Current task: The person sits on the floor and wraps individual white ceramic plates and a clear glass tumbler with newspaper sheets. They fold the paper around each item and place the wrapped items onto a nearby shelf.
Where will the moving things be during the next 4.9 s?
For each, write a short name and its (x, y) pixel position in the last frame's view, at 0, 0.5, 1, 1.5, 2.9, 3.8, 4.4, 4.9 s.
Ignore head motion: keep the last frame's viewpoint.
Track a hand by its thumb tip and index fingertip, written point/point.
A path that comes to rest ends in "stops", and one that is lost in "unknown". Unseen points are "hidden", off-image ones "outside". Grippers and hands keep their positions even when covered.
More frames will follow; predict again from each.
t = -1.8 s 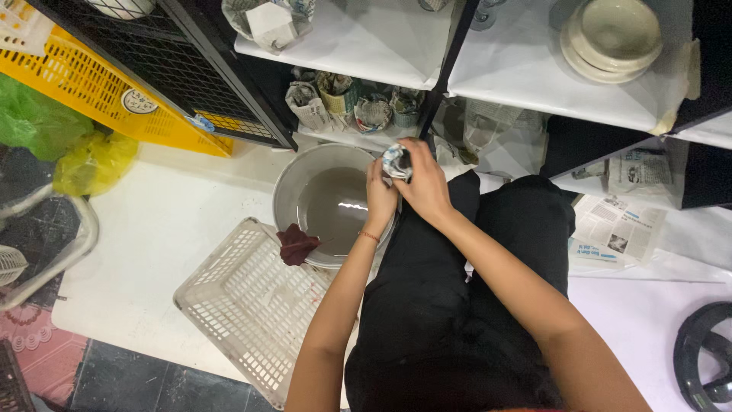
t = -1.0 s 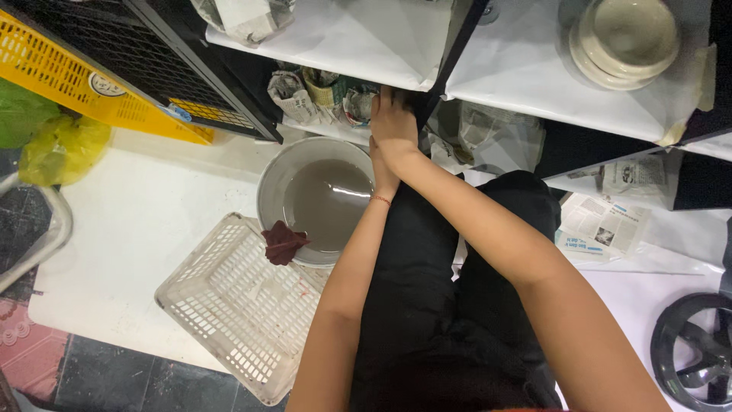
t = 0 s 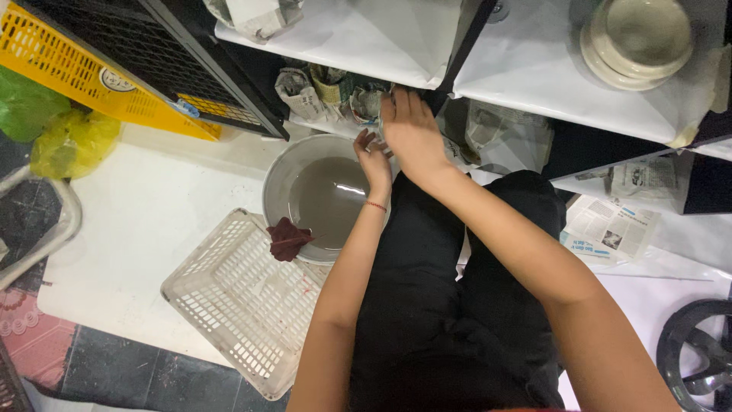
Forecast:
newspaper-wrapped glass: (375, 143) (365, 110) (364, 105) (400, 105) stops
newspaper sheet with blue headline: (643, 179) (643, 179) (643, 179) (643, 179) (645, 190) (653, 266) (605, 282) (613, 267)
left hand: (374, 142)/(366, 130) (365, 122)/(358, 108) (368, 132)/(351, 111) (530, 213)/(539, 199) (624, 236)/(635, 231) (610, 233)/(585, 237) (580, 232)/(568, 234) (575, 254)/(572, 250)
right hand: (401, 128)/(391, 95) (379, 100)/(372, 66) (380, 105)/(374, 72) (527, 217)/(529, 212) (638, 205)/(640, 206) outside/(714, 293) (696, 288)/outside (704, 287)/(725, 276)

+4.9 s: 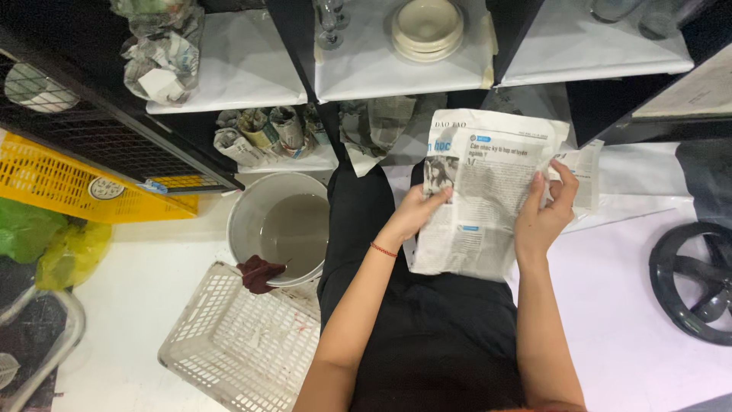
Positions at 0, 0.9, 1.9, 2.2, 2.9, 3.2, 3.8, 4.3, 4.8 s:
newspaper sheet with blue headline: (486, 192) (543, 151) (519, 216) (477, 193) (460, 216) (473, 230) (476, 311) (454, 335) (428, 325)
clear glass tumbler with blue print: (612, 8) (640, 0) (616, 216) (555, 224) (498, 224) (491, 231) (466, 250) (466, 299) (457, 287)
left hand: (451, 190)/(457, 192) (542, 153)/(554, 136) (525, 191)/(535, 201) (465, 171)/(492, 174) (453, 245)/(467, 217) (475, 264)/(464, 205) (462, 275)/(466, 224) (442, 310)/(479, 266) (434, 294)/(467, 245)
right hand: (540, 178)/(551, 165) (623, 38)/outside (621, 248)/(634, 247) (564, 253)/(572, 254) (567, 229)/(547, 232) (561, 235)/(543, 240) (552, 226)/(543, 205) (543, 224)/(458, 209) (501, 260)/(459, 259)

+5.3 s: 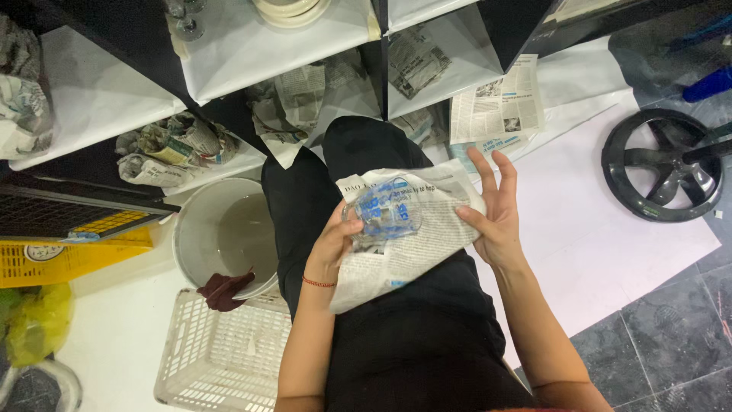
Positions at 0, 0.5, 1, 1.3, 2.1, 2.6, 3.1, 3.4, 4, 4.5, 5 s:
newspaper sheet with blue headline: (412, 238) (406, 214) (414, 216) (417, 213) (408, 246) (404, 232) (407, 241) (407, 242) (416, 227) (432, 223) (429, 218)
clear glass tumbler with blue print: (384, 211) (375, 192) (382, 187) (386, 186) (390, 211) hidden hidden hidden hidden hidden hidden
left hand: (362, 223)/(370, 185) (366, 208)/(369, 163) (381, 202)/(377, 164) (386, 200)/(386, 166) (388, 234)/(395, 202) (383, 224)/(364, 196) (397, 262)/(386, 183) (396, 253)/(408, 201) (406, 248)/(405, 197) (392, 256)/(388, 208) (405, 249)/(388, 200)
right hand: (459, 208)/(493, 150) (445, 194)/(446, 167) (445, 200)/(440, 185) (447, 176)/(446, 155) (400, 227)/(399, 199) (399, 237)/(403, 225) (403, 249)/(404, 200) (417, 258)/(413, 208) (418, 245)/(418, 181) (457, 206)/(466, 191) (505, 213)/(509, 216)

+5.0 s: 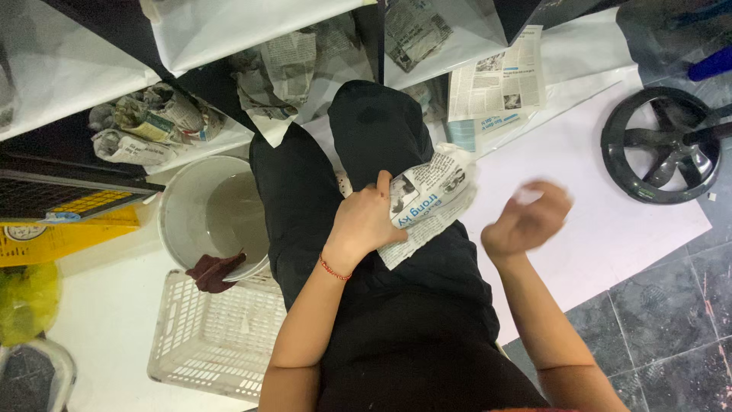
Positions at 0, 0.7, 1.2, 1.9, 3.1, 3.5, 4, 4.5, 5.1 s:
newspaper sheet with blue headline: (428, 203) (415, 197) (420, 195) (408, 249) (389, 241) (368, 233) (313, 224) (212, 170) (218, 160)
left hand: (401, 235)/(385, 183) (425, 246)/(386, 178) (432, 250)/(397, 173) (429, 266)/(401, 228) (405, 234)/(385, 212) (390, 231)/(349, 211) (345, 228)/(297, 204) (235, 171)/(200, 171) (240, 163)/(196, 157)
right hand: (507, 200)/(512, 203) (421, 227)/(432, 208) (421, 231)/(434, 187) (441, 305)/(441, 241) (366, 246)/(367, 230) (381, 256)/(375, 245) (320, 218)/(317, 215) (210, 128)/(195, 109) (228, 119)/(232, 110)

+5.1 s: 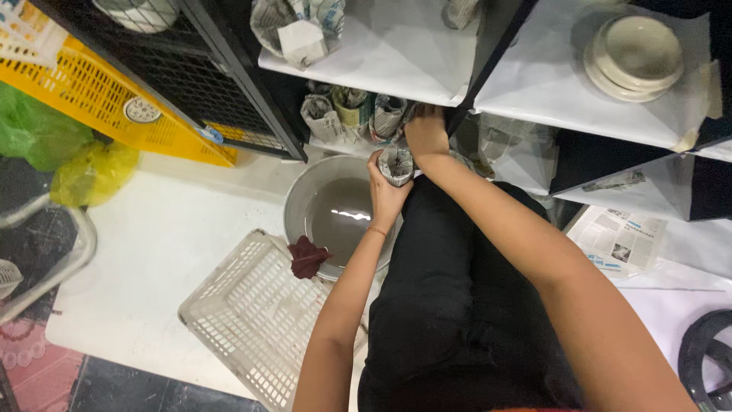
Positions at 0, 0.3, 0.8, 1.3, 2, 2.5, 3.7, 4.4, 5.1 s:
newspaper sheet with blue headline: (396, 165) (398, 162) (402, 159) (403, 160) (369, 167) (320, 167) (310, 166) (319, 125) (308, 130)
newspaper-wrapped glass: (321, 118) (321, 118) (321, 118) (321, 118) (321, 118) (314, 117) (353, 147) (371, 142) (302, 108)
left hand: (411, 178)/(380, 150) (413, 175)/(384, 146) (416, 177)/(389, 144) (416, 176)/(389, 144) (388, 175)/(352, 155) (341, 170)/(301, 161) (329, 167)/(290, 159) (340, 128)/(299, 120) (323, 124)/(293, 122)
right hand: (414, 128)/(419, 122) (417, 127)/(423, 126) (424, 119)/(422, 112) (419, 119)/(420, 112) (393, 135)/(394, 122) (316, 141)/(309, 116) (360, 165)/(364, 156) (375, 161)/(380, 157) (307, 117)/(298, 101)

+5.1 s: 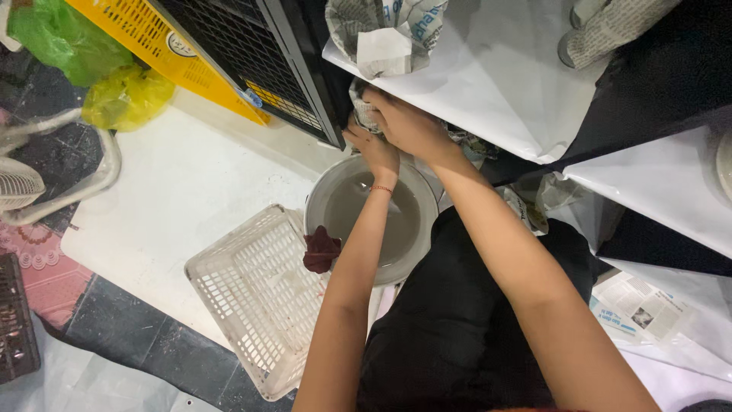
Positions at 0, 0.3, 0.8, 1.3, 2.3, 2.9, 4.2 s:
creased newspaper sheet: (691, 291) (691, 291) (691, 291) (691, 291) (696, 275) (710, 291) outside
left hand: (382, 120)/(351, 109) (397, 128)/(357, 112) (389, 132)/(354, 115) (378, 156)/(349, 146) (654, 280)/(662, 273) (658, 269)/(644, 246) (637, 313)/(630, 303)
right hand: (371, 115)/(367, 95) (370, 112)/(372, 94) (416, 137)/(419, 118) (414, 178)/(416, 159) (651, 267)/(690, 263) (697, 288)/(702, 293) outside

